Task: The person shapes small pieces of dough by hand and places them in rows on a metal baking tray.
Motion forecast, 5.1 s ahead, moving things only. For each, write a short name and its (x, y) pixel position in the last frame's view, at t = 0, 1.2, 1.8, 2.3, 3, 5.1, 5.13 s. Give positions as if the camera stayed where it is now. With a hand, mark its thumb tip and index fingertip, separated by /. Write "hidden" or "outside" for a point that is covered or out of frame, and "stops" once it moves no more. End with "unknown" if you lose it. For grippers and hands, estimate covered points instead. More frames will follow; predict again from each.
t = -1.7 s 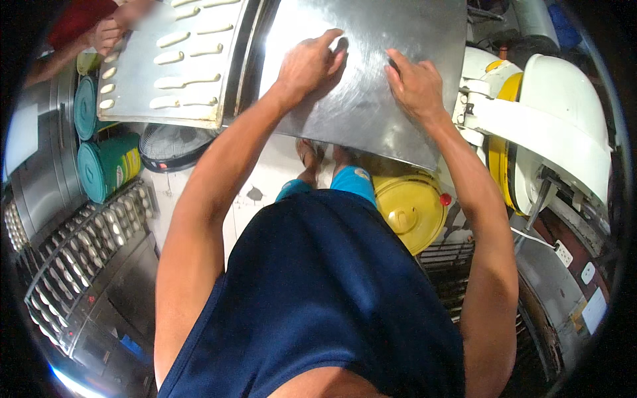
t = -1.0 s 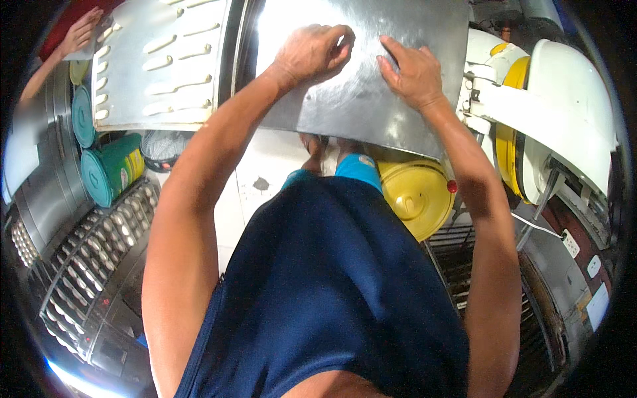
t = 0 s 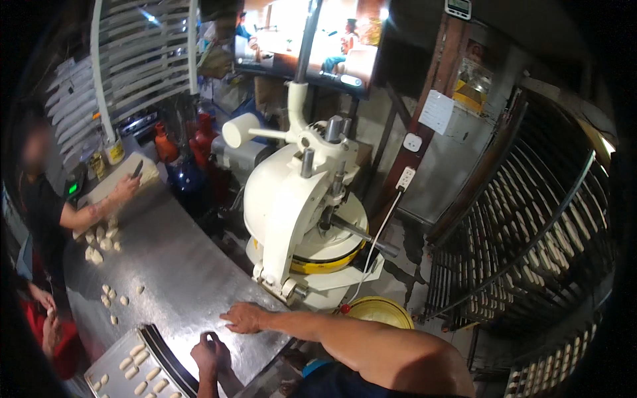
small dough roll: (209, 338) hidden (230, 362) (198, 397) outside outside outside
small dough roll: hidden (268, 337) (267, 335) (250, 326) outside outside outside
left hand: (214, 343)/(207, 338) (252, 373)/(221, 365) (250, 357)/(220, 353) (240, 354)/(217, 344) outside outside outside
right hand: (226, 328)/(221, 316) (274, 349)/(258, 326) (274, 345)/(257, 323) (260, 325)/(235, 318) outside/(156, 393) (225, 393)/(207, 389) (226, 388)/(208, 384)

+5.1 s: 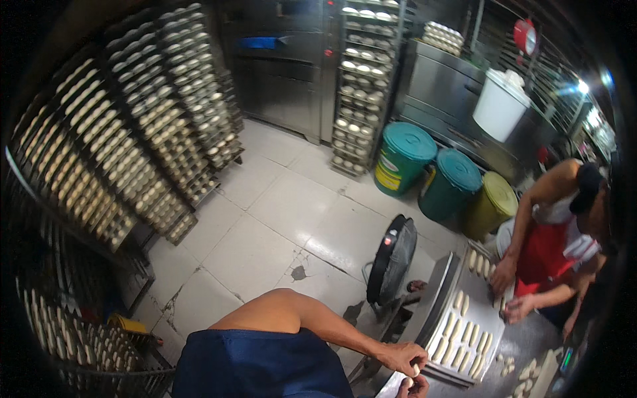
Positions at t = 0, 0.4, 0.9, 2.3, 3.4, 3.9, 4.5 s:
small dough roll: (416, 369) (408, 382) (400, 393) (417, 392) hidden (414, 396) (412, 396)
left hand: (412, 372)/(416, 366) (388, 390)/(402, 393) (397, 394)/(415, 393) (399, 397)/(411, 397) outside (408, 397)/(416, 397) outside/(417, 397)
right hand: (401, 380)/(416, 375) outside outside outside stops

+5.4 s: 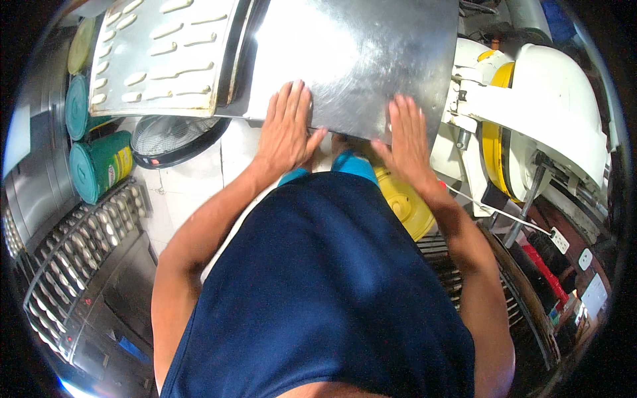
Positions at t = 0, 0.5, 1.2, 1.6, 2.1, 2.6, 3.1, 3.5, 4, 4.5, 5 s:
small dough roll: (310, 105) hidden hidden hidden (144, 57) (135, 59) stops
small dough roll: hidden hidden (388, 103) (392, 82) (136, 36) (138, 43) stops
small dough roll: hidden hidden hidden hidden hidden hidden hidden outside outside (340, 20) (327, 30)
small dough roll: hidden hidden hidden hidden hidden hidden hidden outside outside (352, 28) (378, 45)
left hand: (323, 128)/(304, 90) (346, 58)/(318, 20) (332, 101)/(330, 68) (203, 63)/(200, 46) (141, 60)/(142, 45) (141, 81)/(141, 74) (127, 91)/(122, 73) (138, 92)/(133, 77) (166, 67)/(158, 52) (336, 33)/(336, 16) (318, 77)/(308, 49)
right hand: (373, 141)/(392, 104) (366, 67)/(390, 36) (388, 125)/(382, 83) (405, 94)/(400, 83) (147, 34)/(143, 28) (154, 75)/(151, 72) (172, 27)/(169, 18) outside outside (343, 38)/(347, 17) (385, 105)/(396, 73)

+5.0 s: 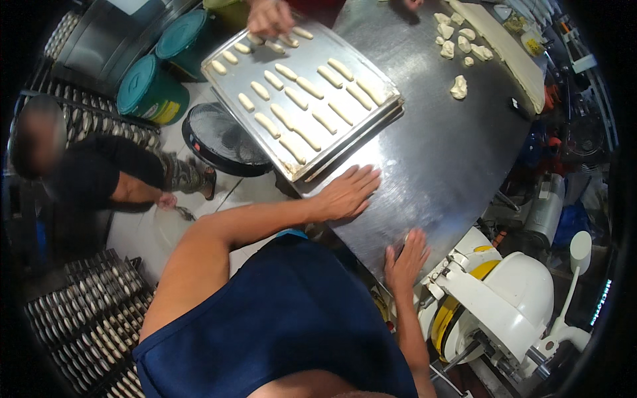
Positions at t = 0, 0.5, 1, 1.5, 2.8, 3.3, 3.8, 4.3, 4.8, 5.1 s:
small dough roll: (417, 209) (422, 227) (415, 233) hidden hidden hidden hidden hidden hidden (402, 229)
left hand: (366, 203)/(375, 181) (380, 189)/(388, 180) (406, 193)/(407, 180) (396, 199)/(397, 185) (390, 192)/(397, 174) (392, 189)/(399, 170) (393, 186)/(401, 173) (393, 189)/(400, 175) (392, 203)/(404, 172) (388, 209)/(397, 175)
right hand: (391, 249)/(414, 232) (414, 230)/(425, 220) (415, 199)/(422, 202) (414, 208)/(420, 205) (401, 213)/(414, 200) (400, 209)/(412, 198) (401, 209)/(413, 199) (394, 211)/(412, 199) (397, 213)/(430, 203) (388, 223)/(421, 213)

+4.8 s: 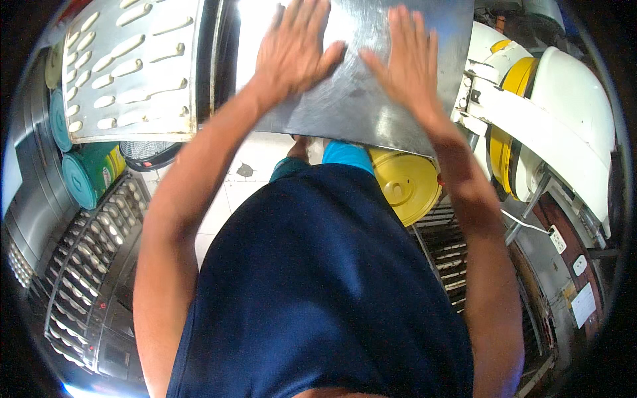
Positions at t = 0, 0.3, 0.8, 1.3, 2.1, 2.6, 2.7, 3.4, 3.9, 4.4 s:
small dough roll: hidden hidden hidden (286, 44) (104, 34) stops
small dough roll: hidden (382, 66) (364, 2) (409, 57) (113, 10) (108, 13) stops
irregular dough lump: hidden hidden hidden hidden hidden hidden hidden hidden outside (415, 7)
left hand: (342, 45)/(325, 1) (344, 54)/(320, 10) outside (278, 53)/(281, 36) (88, 75)/(82, 64) (82, 94)/(75, 88) (94, 106)/(91, 97) (190, 254)/(200, 228) outside outside
right hand: (360, 52)/(393, 14) (358, 70)/(391, 32) (365, 0)/outside (416, 64)/(412, 54) (116, 5)/outside (119, 53)/(119, 42) (116, 47)/(114, 36) outside outside (412, 29)/(402, 4)

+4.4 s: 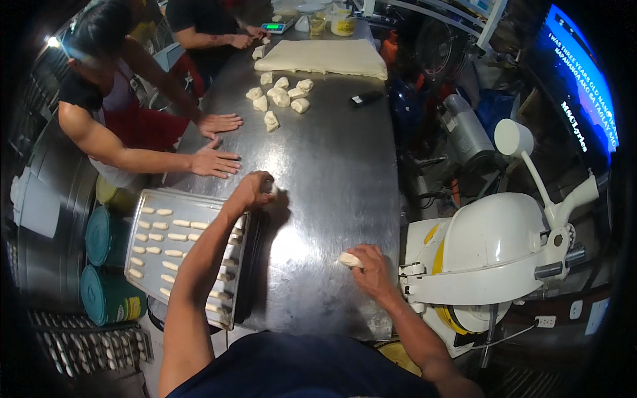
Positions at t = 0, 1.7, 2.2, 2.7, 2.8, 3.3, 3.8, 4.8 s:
irregular dough lump: (350, 260) (366, 293) (359, 285) (350, 275) (361, 291) (351, 285) (342, 270) (351, 280)
small dough piece: hidden (286, 299) (286, 298) (286, 297) (286, 297) (303, 278) (302, 274) (300, 274)
left hand: (271, 198)/(271, 182) (314, 265)/(312, 245) (321, 279)/(316, 258) (318, 286)/(315, 264) (315, 279)/(312, 263) (312, 287)/(305, 266) (312, 282)/(303, 272) (312, 275)/(300, 270)
right hand: (357, 267)/(349, 253) (341, 253)/(350, 230) (337, 265)/(346, 241) (346, 268)/(351, 254) (351, 263)/(354, 255) (344, 272)/(350, 262) (340, 270)/(346, 256) (341, 273)/(354, 269)

